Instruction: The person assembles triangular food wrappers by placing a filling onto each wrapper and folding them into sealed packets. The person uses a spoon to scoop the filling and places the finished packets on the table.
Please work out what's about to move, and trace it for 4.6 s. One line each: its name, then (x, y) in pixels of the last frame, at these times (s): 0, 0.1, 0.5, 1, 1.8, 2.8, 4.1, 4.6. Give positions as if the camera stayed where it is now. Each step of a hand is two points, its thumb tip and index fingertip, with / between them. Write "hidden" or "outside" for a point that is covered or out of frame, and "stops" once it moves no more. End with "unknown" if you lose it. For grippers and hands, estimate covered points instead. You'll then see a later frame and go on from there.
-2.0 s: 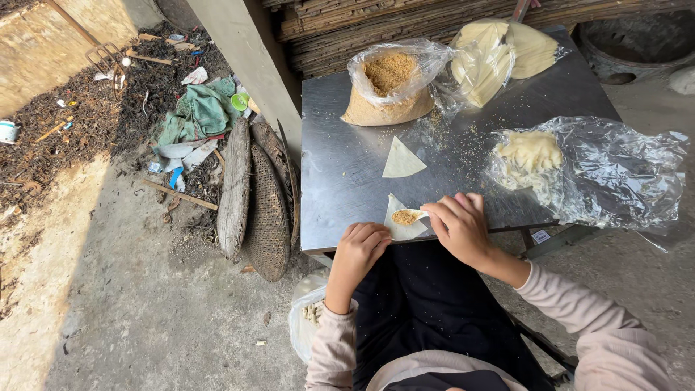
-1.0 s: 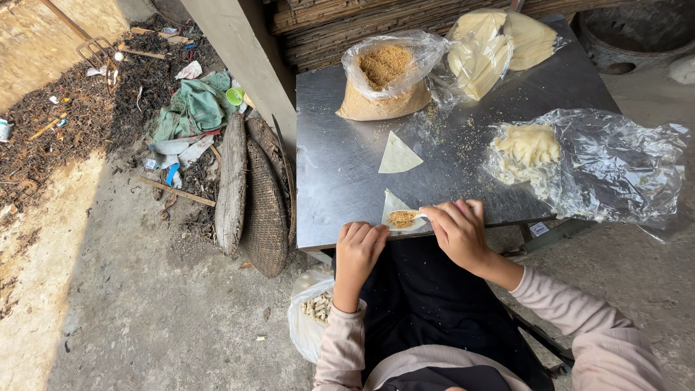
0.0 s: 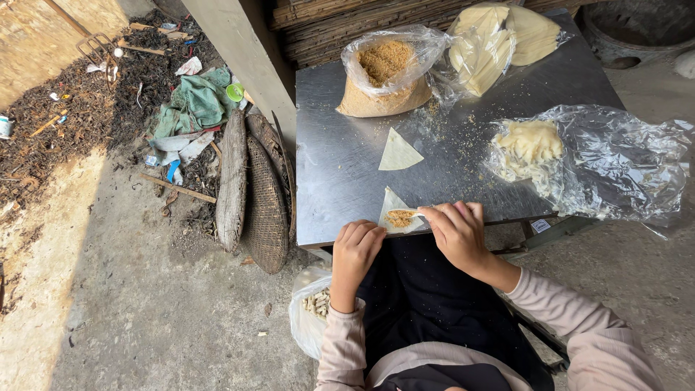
white plastic spoon: (413, 215) (413, 216) (415, 213) (433, 194) (442, 194) stops
triangular pastry wrapper: (397, 213) (397, 213) (400, 214) (399, 215) (394, 211) (393, 209) (387, 201) (386, 194)
left hand: (385, 234)/(381, 229) (385, 233)/(382, 228) (391, 231)/(389, 224) (400, 241)/(396, 223) (397, 231)/(393, 225) (388, 213)/(388, 208) (384, 198)/(382, 194) (384, 197)/(383, 190)
right hand: (428, 216)/(423, 207) (428, 215)/(423, 207) (431, 214)/(426, 206) (435, 212)/(442, 202) (402, 233)/(399, 218) (396, 220)/(394, 208) (390, 202)/(390, 188) (394, 196)/(389, 191)

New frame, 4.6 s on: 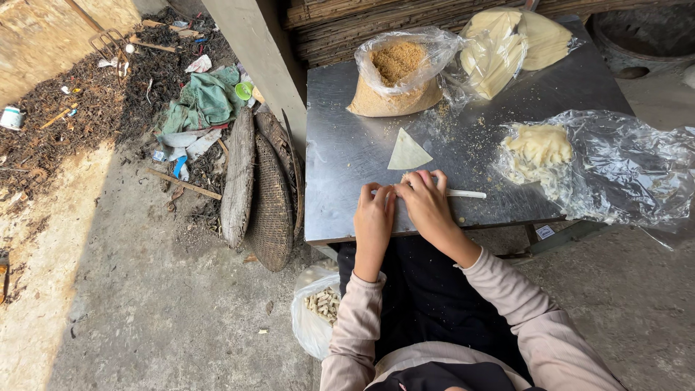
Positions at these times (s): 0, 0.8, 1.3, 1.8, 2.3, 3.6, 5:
white plastic spoon: (452, 193) (445, 193) (437, 159) (427, 151) (454, 132) (462, 133) (462, 133)
triangular pastry wrapper: (394, 192) (372, 216) hidden hidden hidden hidden hidden
left hand: (392, 195)/(391, 188) (371, 224)/(367, 212) (325, 311)/(313, 305) (388, 189)/(382, 175) (394, 163)/(390, 158) (404, 164)/(405, 155) (405, 149)/(402, 144)
right hand: (402, 195)/(397, 189) (457, 201)/(463, 189) (451, 162)/(452, 157) (441, 154)/(432, 144) (453, 139)/(455, 127) (428, 155)/(431, 150) (407, 140)/(409, 138)

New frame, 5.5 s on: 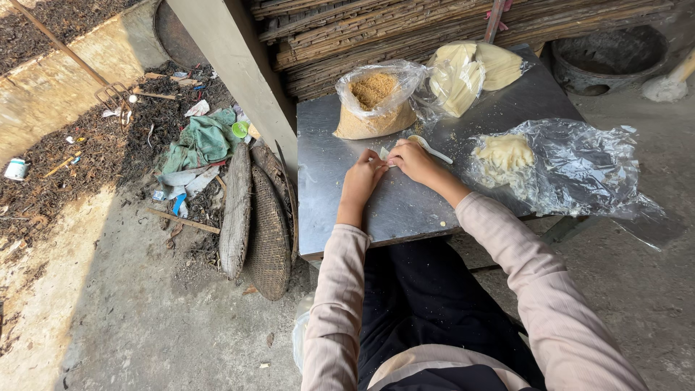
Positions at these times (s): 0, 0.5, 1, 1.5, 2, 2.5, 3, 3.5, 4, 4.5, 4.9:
triangular pastry wrapper: (386, 160) (385, 155) (383, 154) (382, 154) (380, 150) (387, 156) (389, 160) (387, 161) (319, 229) hidden hidden
left hand: (386, 167)/(384, 165) (384, 163)/(383, 159) (385, 162)/(383, 158) (383, 162)/(380, 153) (383, 163)/(379, 149) (385, 164)/(382, 151) (386, 164)/(383, 159) (384, 163)/(383, 154) (317, 239)/(308, 233) (342, 246)/(340, 242) (403, 263)/(411, 246)
right hand: (389, 161)/(388, 158) (391, 161)/(389, 158) (391, 160)/(390, 156) (387, 154)/(384, 150) (395, 154)/(383, 144) (405, 145)/(394, 134) (406, 154)/(390, 149) (404, 157)/(390, 146) (479, 120)/(467, 107) (515, 129)/(493, 106) (450, 222)/(401, 225)

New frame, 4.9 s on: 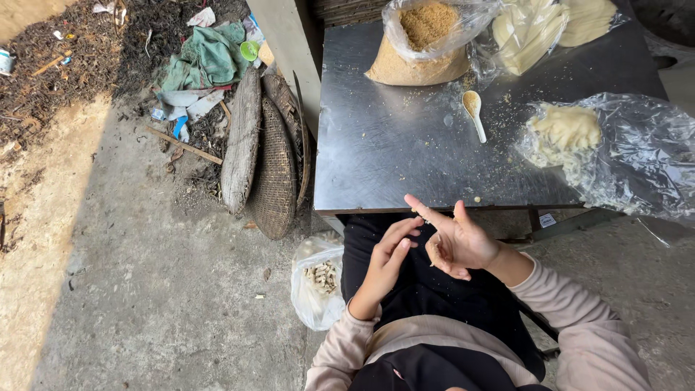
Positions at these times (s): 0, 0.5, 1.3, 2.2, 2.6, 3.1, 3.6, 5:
left hand: (408, 242)/(417, 222) (400, 240)/(409, 241) (442, 221)/(440, 213) (435, 212)/(429, 210) (419, 209)/(412, 192) (434, 215)/(429, 209) (395, 216)/(396, 211) (432, 232)/(435, 223)
right hand: (464, 201)/(408, 199) (441, 223)/(420, 184) (466, 239)/(456, 180) (454, 218)/(436, 172) (464, 227)/(449, 168) (449, 236)/(445, 202) (497, 236)/(486, 233) (514, 241)/(488, 236)

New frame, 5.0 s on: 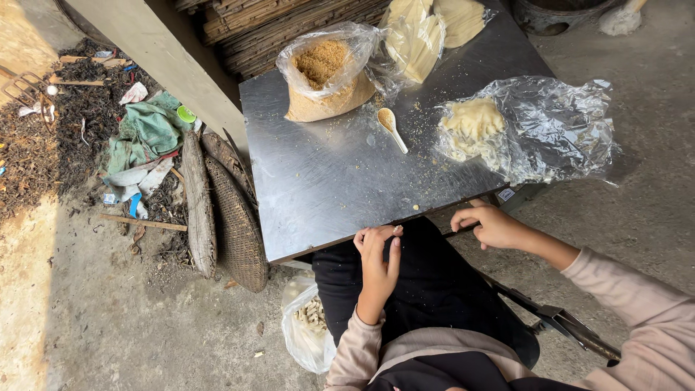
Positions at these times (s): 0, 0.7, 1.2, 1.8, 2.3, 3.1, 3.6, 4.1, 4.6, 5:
stack of triangular wrappers: hidden hidden hidden hidden hidden hidden (410, 26) (373, 78) (296, 198) (304, 203)
left hand: (397, 239)/(399, 231) (402, 242)/(402, 229) (416, 245)/(410, 235) (209, 277)/(207, 279) (406, 235)/(402, 222) (239, 269)/(200, 273) (250, 283)/(218, 280) (250, 278)/(226, 269) (264, 268)/(250, 257) (294, 222)/(289, 208)
right hand: (480, 232)/(455, 231) (470, 258)/(439, 259) (434, 270)/(413, 278) (425, 239)/(421, 230) (418, 250)/(406, 242) (385, 66)/(369, 68) (403, 32)/(402, 30) (379, 67)/(378, 62) (316, 226)/(293, 210) (370, 152)/(369, 137)

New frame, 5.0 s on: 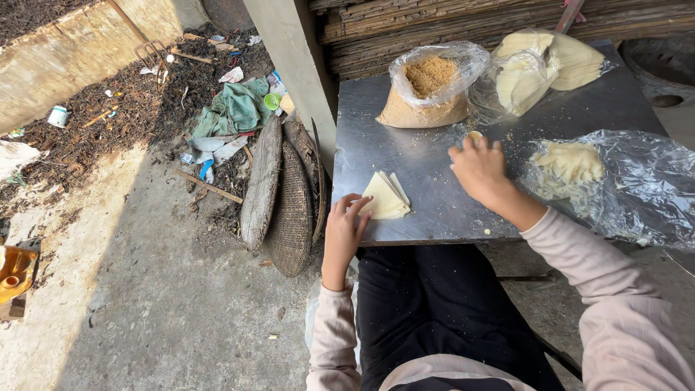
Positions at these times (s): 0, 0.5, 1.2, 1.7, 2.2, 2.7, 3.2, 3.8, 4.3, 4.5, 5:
triangular pastry wrapper: hidden hidden (396, 218) (427, 126) (430, 154) (440, 151) stops
triangular pastry wrapper: hidden hidden hidden hidden hidden (392, 202) (432, 169) (434, 174) (449, 168) stops
left hand: (369, 213)/(369, 198) (370, 195)/(367, 190) (383, 223)/(382, 217) (395, 227)/(394, 212) (387, 213)/(385, 207) (387, 211)/(381, 200) (383, 209)/(378, 197) (376, 202)/(375, 198) (371, 205)/(369, 199) (369, 199)/(368, 196) (373, 193)/(366, 186)
right hand: (454, 169)/(457, 155) (476, 168)/(478, 153) (402, 228)/(397, 214) (432, 126)/(434, 125) (434, 170)/(437, 163) (393, 205)/(392, 197) (440, 176)/(441, 170) (445, 201)/(428, 177) (389, 196)/(389, 194) (388, 187)/(388, 189) (388, 199)/(387, 193)

